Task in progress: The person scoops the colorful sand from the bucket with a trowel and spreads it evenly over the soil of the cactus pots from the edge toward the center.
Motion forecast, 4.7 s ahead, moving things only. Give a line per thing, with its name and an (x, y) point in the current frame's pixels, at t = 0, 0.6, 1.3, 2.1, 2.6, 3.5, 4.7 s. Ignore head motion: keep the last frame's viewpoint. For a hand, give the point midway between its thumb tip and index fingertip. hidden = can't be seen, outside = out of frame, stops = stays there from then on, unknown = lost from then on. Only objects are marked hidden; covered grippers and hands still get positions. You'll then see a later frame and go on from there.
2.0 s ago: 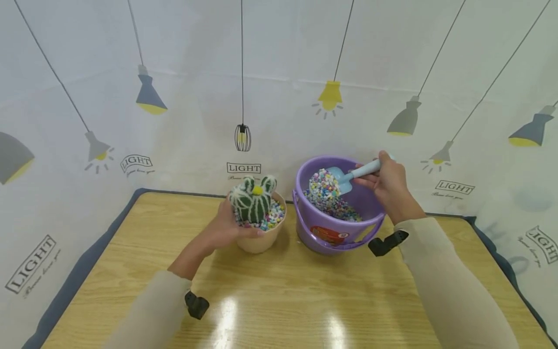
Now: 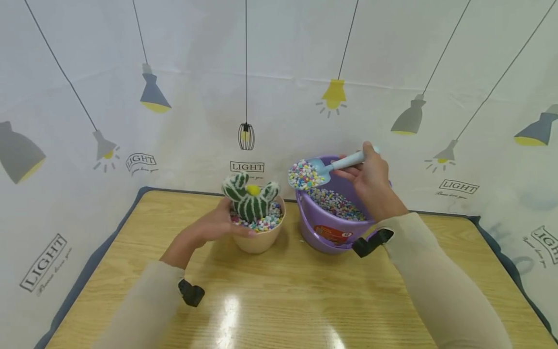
light blue plastic trowel: (326, 170) (314, 171) (307, 167) (307, 168) (308, 167) (304, 167) (303, 167)
right hand: (359, 148) (344, 146) (331, 139) (330, 138) (330, 138) (325, 135) (324, 136)

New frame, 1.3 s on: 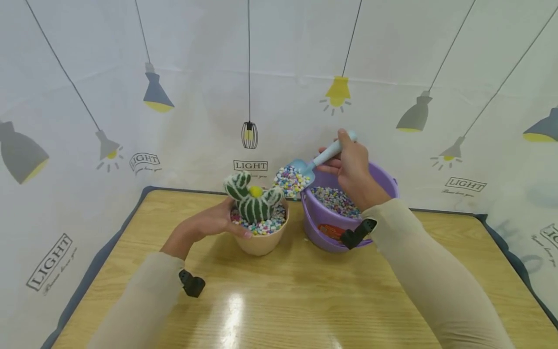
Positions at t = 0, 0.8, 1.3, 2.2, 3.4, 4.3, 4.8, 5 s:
right hand: (335, 137) (334, 136) (334, 136) (329, 133) (328, 134) (341, 135) (327, 133) (324, 132)

